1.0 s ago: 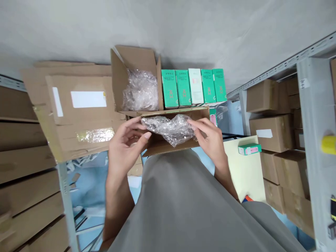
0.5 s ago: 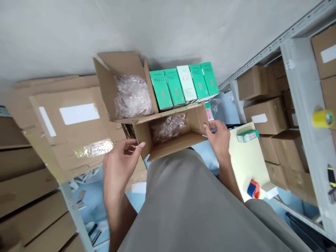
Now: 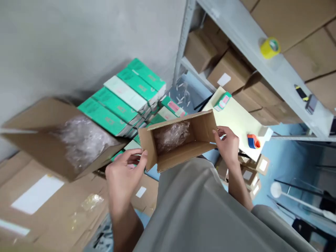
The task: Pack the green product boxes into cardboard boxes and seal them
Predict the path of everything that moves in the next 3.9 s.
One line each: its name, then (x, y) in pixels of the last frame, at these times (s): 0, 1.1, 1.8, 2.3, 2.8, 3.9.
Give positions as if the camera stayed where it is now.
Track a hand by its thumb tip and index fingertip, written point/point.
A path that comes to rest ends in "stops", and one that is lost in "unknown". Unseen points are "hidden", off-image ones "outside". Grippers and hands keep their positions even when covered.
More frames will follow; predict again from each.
long brown cardboard box: (178, 140) (251, 120) (250, 119) (272, 115) (272, 115) (236, 119)
green and pink product box: (223, 102) (228, 98) (244, 107) (260, 116) (244, 120) (133, 156)
left hand: (146, 151)/(144, 153) (228, 105)/(223, 101) unknown
right hand: (216, 130)/(216, 129) (261, 132)/(259, 133) (261, 130)/(258, 131) (269, 125)/(281, 116) (250, 125)/(250, 122) (251, 110)/(248, 116)

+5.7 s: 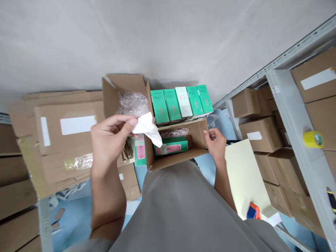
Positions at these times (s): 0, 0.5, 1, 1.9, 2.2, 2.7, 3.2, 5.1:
crumpled white paper: (148, 128) (165, 133) (174, 149) (175, 135) stops
small clear plastic wrap: hidden hidden hidden hidden (143, 124) (179, 154) (171, 148) (182, 150)
left hand: (139, 119)/(137, 117) (158, 129)/(155, 128) (166, 155)/(164, 153) unknown
right hand: (205, 130)/(207, 134) (206, 131)/(206, 134) (179, 158)/(185, 131) (183, 153)/(179, 144) (182, 153)/(179, 142) (181, 155)/(175, 152) (176, 151)/(173, 141) (186, 151)/(182, 146)

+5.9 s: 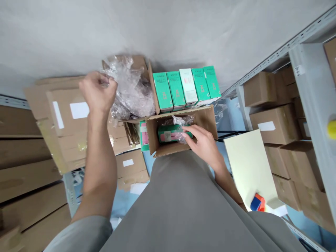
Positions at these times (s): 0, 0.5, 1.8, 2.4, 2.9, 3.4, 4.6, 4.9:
long brown cardboard box: (180, 131) (177, 131) (178, 134) (181, 131) (180, 131) (184, 133) (275, 168) (276, 168)
small clear plastic wrap: (182, 134) (177, 135) (184, 140) (184, 140) hidden hidden hidden hidden
clear plastic wrap sheet: (130, 82) (128, 76) (190, 115) (182, 128) (180, 127) (265, 164) stops
right hand: (184, 134)/(179, 131) (176, 127)/(171, 123) (209, 122)/(213, 117) (204, 128)/(200, 125) (192, 134)/(190, 123) (223, 128)/(220, 134) (279, 187)/(275, 186) (286, 179)/(289, 180)

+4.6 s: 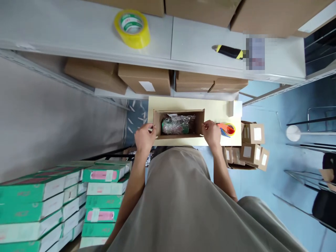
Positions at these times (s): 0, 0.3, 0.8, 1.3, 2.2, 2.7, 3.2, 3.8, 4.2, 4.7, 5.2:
blue and orange tape dispenser: (226, 130) (226, 130) (226, 130) (226, 130) (226, 130) (225, 128) (214, 118) (184, 119) (182, 120) (178, 122) (182, 123)
left hand: (154, 127)/(154, 127) (159, 128)/(155, 123) (176, 134)/(171, 126) (173, 124)/(162, 118) (165, 119)/(162, 120) (166, 120)/(163, 120) (169, 120)/(167, 120) (164, 116)/(168, 122) (173, 118)/(170, 122) (167, 119)/(167, 121) (165, 122)/(165, 124)
right hand: (203, 124)/(203, 126) (200, 109)/(204, 103) (197, 103)/(199, 105) (192, 110)/(192, 112) (202, 120)/(203, 115) (220, 133)/(225, 130) (218, 120)/(215, 121) (184, 126)/(188, 122) (182, 126)/(186, 122) (177, 128)/(185, 125) (180, 128)/(191, 126)

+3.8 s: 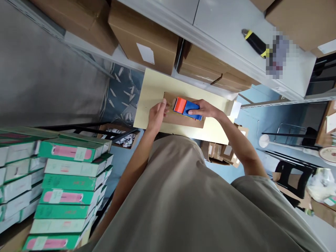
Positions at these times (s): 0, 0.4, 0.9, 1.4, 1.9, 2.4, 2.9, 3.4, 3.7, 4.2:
blue and orange tape dispenser: (188, 109) (186, 109) (181, 109) (184, 112) (185, 111) (185, 112) (185, 113) (224, 118) (231, 119) (225, 118)
left hand: (165, 99)/(167, 107) (174, 104)/(169, 107) (166, 103)/(166, 105) (163, 105)/(162, 108) (156, 102)/(156, 107) (164, 105)/(162, 109) (169, 107)/(163, 108) (163, 105)/(160, 107) (160, 105)/(159, 106) (159, 106)/(159, 106)
right hand: (188, 116)/(190, 112) (186, 116)/(188, 112) (180, 116)/(186, 115) (181, 117)/(192, 118) (180, 115)/(192, 118) (178, 117)/(191, 119) (178, 117)/(190, 121) (218, 123)/(225, 125) (227, 123)/(230, 124) (218, 123)/(223, 122)

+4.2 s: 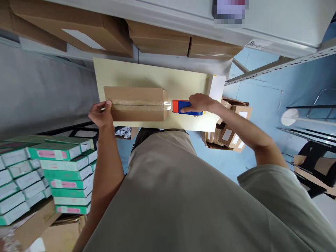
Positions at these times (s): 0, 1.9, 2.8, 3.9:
long brown cardboard box: (135, 104) (122, 100) stops
blue and orange tape dispenser: (187, 107) (174, 116) (192, 109) (172, 126)
left hand: (108, 103)/(107, 104) (118, 107)/(117, 104) (140, 115)/(136, 114) (168, 133)/(166, 127)
right hand: (180, 114)/(190, 111) (154, 105)/(160, 107) (188, 119)/(193, 113) (167, 132)/(171, 129)

